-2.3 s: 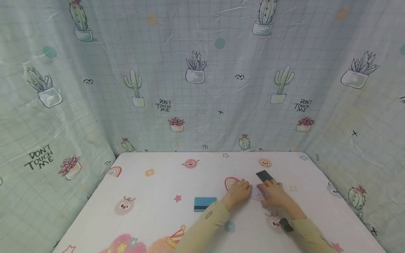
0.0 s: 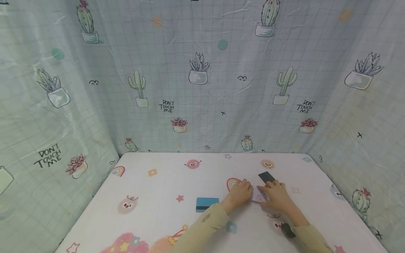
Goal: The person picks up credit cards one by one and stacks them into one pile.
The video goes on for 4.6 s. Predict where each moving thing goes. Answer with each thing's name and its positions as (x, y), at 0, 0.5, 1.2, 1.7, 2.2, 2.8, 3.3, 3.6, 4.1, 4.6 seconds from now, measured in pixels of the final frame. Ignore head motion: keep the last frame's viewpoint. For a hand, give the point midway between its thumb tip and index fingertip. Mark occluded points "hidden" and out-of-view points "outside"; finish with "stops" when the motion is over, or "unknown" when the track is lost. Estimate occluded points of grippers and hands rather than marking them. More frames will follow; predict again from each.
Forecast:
light purple credit card: (259, 195) (259, 195) (256, 197) (251, 198) (246, 199) (236, 201) (228, 204) (224, 205) (218, 205) (214, 206)
left hand: (249, 190) (248, 192) (244, 195) (241, 199) (237, 200) (227, 203) (219, 206) (215, 206) (208, 207) (204, 207)
right hand: (258, 196) (258, 197) (254, 198) (250, 200) (246, 201) (238, 203) (231, 206) (228, 206) (224, 207) (221, 208)

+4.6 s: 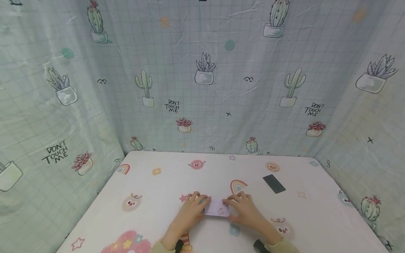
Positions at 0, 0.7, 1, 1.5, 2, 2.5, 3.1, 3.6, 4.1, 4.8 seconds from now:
right hand: (224, 210) (217, 208) stops

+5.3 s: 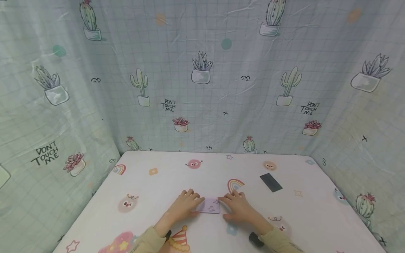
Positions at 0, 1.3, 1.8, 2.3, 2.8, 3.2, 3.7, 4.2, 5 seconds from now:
black credit card: (271, 183) (271, 183) (271, 183) (271, 183) (271, 183) (271, 183) (269, 182) (267, 182) (262, 189)
left hand: (200, 207) (220, 207) (230, 204) (246, 204) (252, 196) stops
right hand: (219, 208) (238, 205) (250, 201) (262, 198) (268, 193) (270, 189) (270, 186) (269, 187) (267, 193)

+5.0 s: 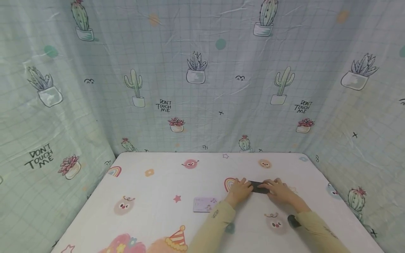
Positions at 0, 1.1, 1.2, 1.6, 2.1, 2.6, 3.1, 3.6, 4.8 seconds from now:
black credit card: (258, 187) (259, 189) (259, 189) (259, 190) (259, 191) (259, 191) (258, 191) (257, 190) (253, 195)
right hand: (263, 190) (262, 192) (262, 192) (262, 191) (262, 192) (262, 192) (261, 192) (260, 192) (257, 196)

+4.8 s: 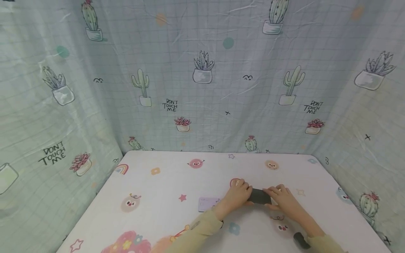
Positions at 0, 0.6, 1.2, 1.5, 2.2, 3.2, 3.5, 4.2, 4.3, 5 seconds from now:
black credit card: (259, 197) (253, 195) (246, 198) (241, 199) (230, 202) (217, 206) (214, 205) stops
left hand: (251, 196) (244, 195) (238, 198) (233, 199) (222, 202) (208, 208) (206, 206) stops
right hand: (263, 198) (258, 197) (252, 199) (248, 201) (238, 204) (224, 208) (221, 207) stops

